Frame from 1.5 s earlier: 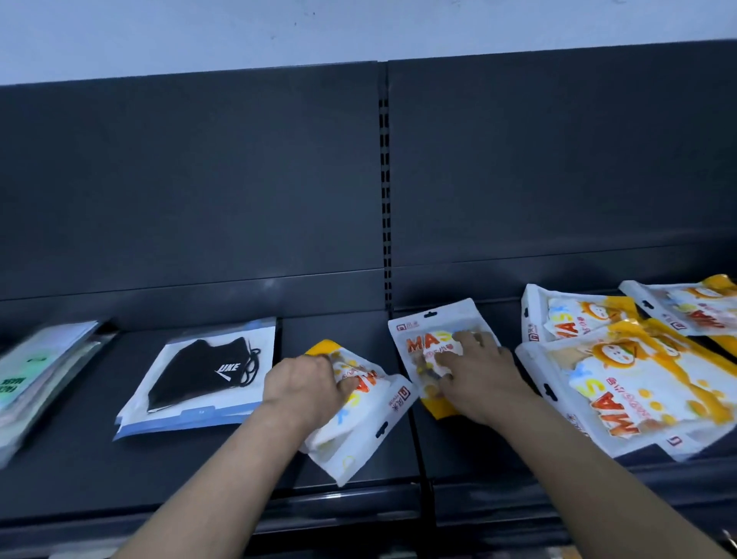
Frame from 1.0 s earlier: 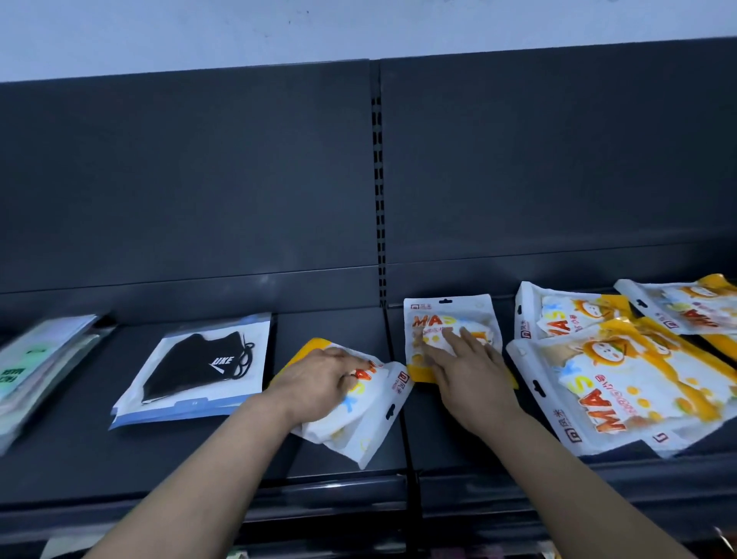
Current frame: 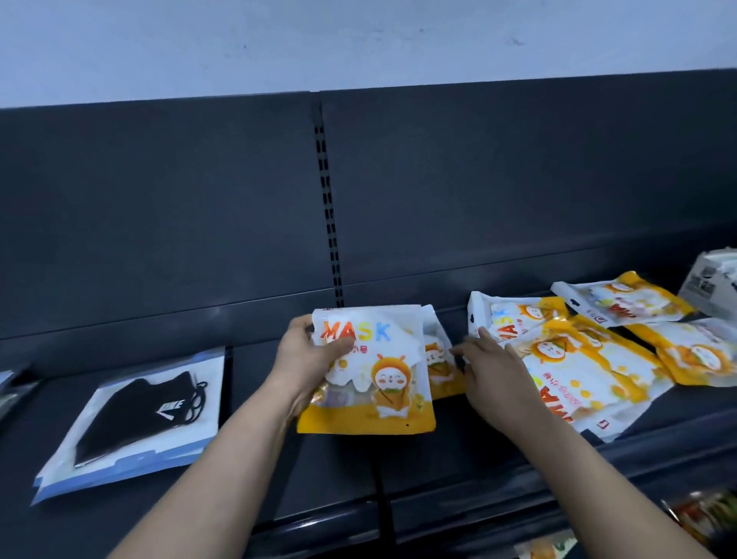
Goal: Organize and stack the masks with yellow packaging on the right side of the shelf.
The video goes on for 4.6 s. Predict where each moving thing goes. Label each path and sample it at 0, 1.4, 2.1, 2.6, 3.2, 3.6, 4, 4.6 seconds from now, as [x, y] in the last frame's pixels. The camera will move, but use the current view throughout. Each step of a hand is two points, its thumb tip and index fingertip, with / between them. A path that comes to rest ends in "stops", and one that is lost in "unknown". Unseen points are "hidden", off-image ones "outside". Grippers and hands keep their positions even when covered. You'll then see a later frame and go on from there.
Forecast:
yellow and white mask pack: [368, 371] [417, 352] stops
yellow and white mask pack: [576, 371] [578, 366] [588, 344] [625, 318] [662, 293] [664, 337] [682, 325] [562, 312]
yellow and white mask pack: [518, 317] [518, 317] [518, 317] [503, 319] [483, 322] [483, 324] [492, 329] [428, 350]
left hand: [354, 342]/[325, 323] [496, 325]/[495, 320] [517, 309]/[484, 283] [535, 281]/[517, 264] [523, 331]/[494, 324] [521, 337]/[510, 326] [513, 336]/[509, 317] [450, 336]/[438, 317]
right hand: [470, 364]/[451, 345] [600, 347]/[581, 353] [601, 360]/[585, 335] [616, 337]/[613, 279] [637, 306]/[636, 265] [639, 346]/[622, 303] [656, 341]/[631, 292] [543, 320]/[532, 288]

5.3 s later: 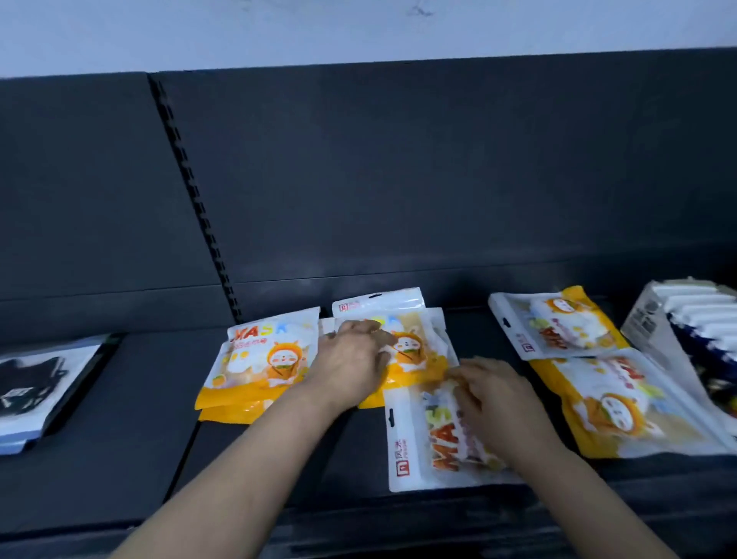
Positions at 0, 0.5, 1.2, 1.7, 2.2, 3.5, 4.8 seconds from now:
yellow and white mask pack: [458, 436] [477, 425] [531, 406] [481, 363] [277, 321] [272, 352] [272, 352]
yellow and white mask pack: [557, 323] [557, 323] [557, 323] [557, 323] [557, 323] [557, 323] [598, 301]
yellow and white mask pack: [628, 403] [628, 403] [628, 403] [628, 403] [628, 403] [607, 411] [548, 350]
left hand: [386, 349]/[396, 330] [411, 372]/[405, 365] [495, 363]/[473, 317] [431, 311]/[417, 274] [248, 315]/[208, 288] [518, 328]/[522, 314] [553, 338]/[531, 330]
right hand: [456, 388]/[440, 373] [486, 423]/[512, 391] [548, 407]/[547, 362] [502, 366]/[529, 282] [357, 348]/[355, 321] [626, 393]/[612, 377] [640, 327]/[619, 301]

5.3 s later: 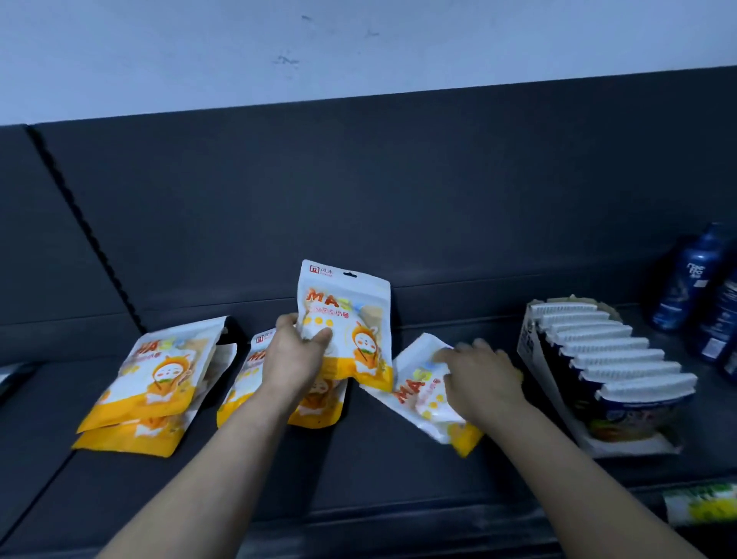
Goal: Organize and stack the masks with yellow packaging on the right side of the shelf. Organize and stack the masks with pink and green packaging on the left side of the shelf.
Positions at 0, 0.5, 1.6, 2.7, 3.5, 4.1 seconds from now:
yellow and white mask pack: [428, 392] [436, 402] [293, 368] [262, 368] [283, 362] [283, 362]
yellow and white mask pack: [344, 325] [348, 320] [156, 327] [185, 370] stops
left hand: [327, 325]/[301, 317] [331, 323]/[306, 314] [91, 328]/[75, 321] [161, 362]/[151, 352] outside outside
right hand: [448, 371]/[434, 351] [424, 433]/[447, 368] [249, 370]/[293, 336] [206, 373]/[213, 342] outside outside

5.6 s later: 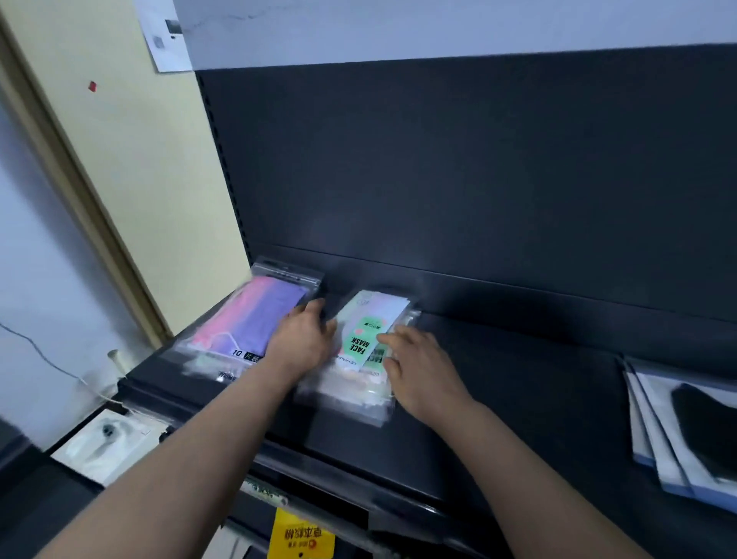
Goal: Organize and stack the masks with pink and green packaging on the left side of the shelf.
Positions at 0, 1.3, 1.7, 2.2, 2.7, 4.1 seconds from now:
white mask pack with green label: [366, 338] [552, 384] stops
stack of white mask packs: [355, 380] [574, 455] stops
purple and pink mask pack: [248, 319] [248, 319] [254, 320] [305, 329] [441, 375] [275, 316]
left hand: [332, 320]/[318, 301] [378, 319]/[367, 302] [241, 294]/[234, 284] [299, 315]/[293, 299] [430, 356]/[416, 338] [300, 348]/[310, 326]
right hand: [385, 352]/[377, 327] [438, 373]/[425, 352] [278, 328]/[282, 313] [307, 349]/[323, 324] [467, 394]/[465, 371] [393, 374]/[413, 349]

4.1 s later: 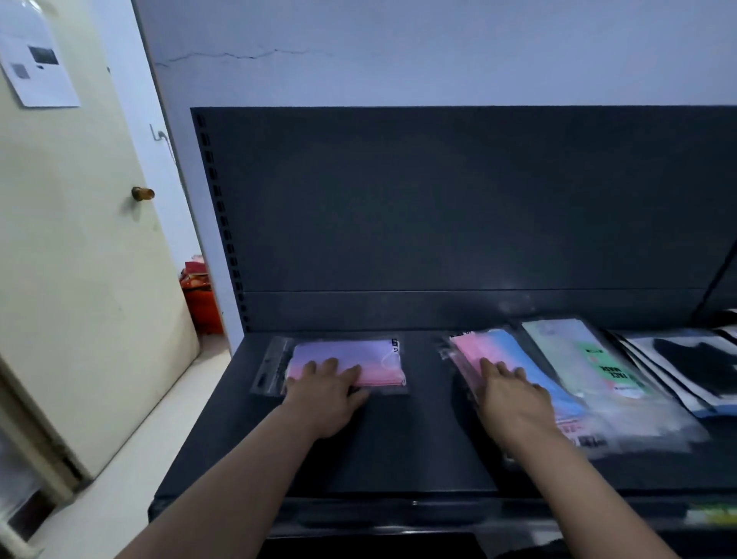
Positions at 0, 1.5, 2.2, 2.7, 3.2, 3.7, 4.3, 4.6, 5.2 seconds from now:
purple and pink mask pack: [340, 364] [345, 342] stops
pink and blue mask pack: [518, 375] [494, 395] [348, 390] [340, 383] [343, 377] [344, 357] stops
green and pink mask pack: hidden hidden [518, 386] [495, 391] [495, 390] [493, 390] [464, 383] [389, 365] [351, 393]
purple and pink mask pack: hidden hidden hidden [504, 372] [504, 372] [504, 372] [504, 372] [500, 397] [469, 329]
left hand: [365, 392]/[357, 368] [458, 374]/[465, 356] [324, 343]/[359, 344] [326, 351]/[357, 351] [349, 357]/[361, 351] [446, 370]/[450, 362] [432, 356]/[428, 333] [353, 341]/[354, 318] [319, 359]/[337, 333]
right hand: [482, 389]/[484, 362] [518, 383]/[498, 374] [465, 407]/[484, 366] [455, 404]/[467, 363] [461, 393]/[473, 365] [505, 374]/[493, 362] [554, 396]/[526, 368] [481, 406]/[496, 384] [509, 374]/[483, 337]

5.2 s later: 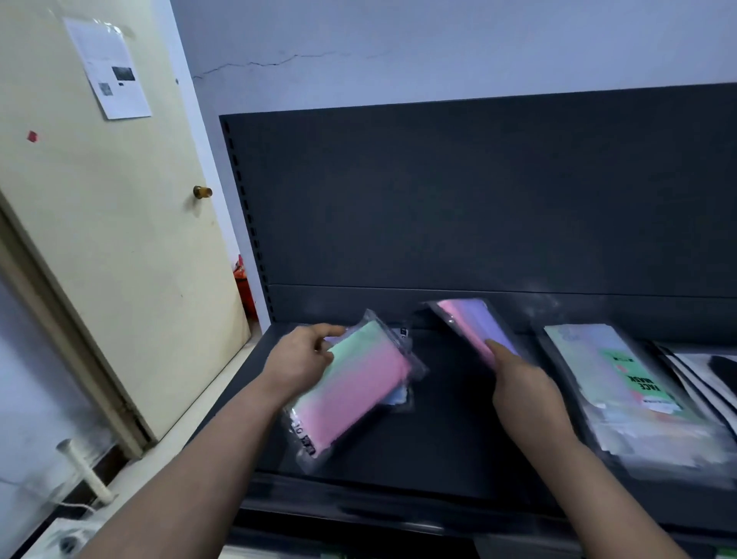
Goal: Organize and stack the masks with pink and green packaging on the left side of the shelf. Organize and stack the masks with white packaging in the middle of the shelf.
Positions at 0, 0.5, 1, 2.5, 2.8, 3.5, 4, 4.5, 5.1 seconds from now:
white mask pack with green label: [613, 371] [613, 371] [613, 371] [613, 371] [613, 371] [672, 378] [688, 391] [585, 387] [533, 370]
purple and pink mask pack: [478, 332] [471, 335] [419, 339] [338, 430] [318, 430] stops
left hand: [323, 352]/[343, 328] [332, 355]/[363, 349] [286, 331]/[305, 306] [328, 382]/[341, 361] [443, 391]/[454, 368] [682, 394]/[638, 358] [668, 381]/[631, 363] [559, 360]/[570, 333] [563, 384]/[558, 368]
right hand: [516, 381]/[491, 340] [503, 394]/[478, 343] [452, 410]/[426, 356] [416, 398]/[409, 373] [593, 395]/[572, 374] [705, 407]/[684, 378] outside/[715, 393] outside/[714, 409] [695, 406]/[722, 394]

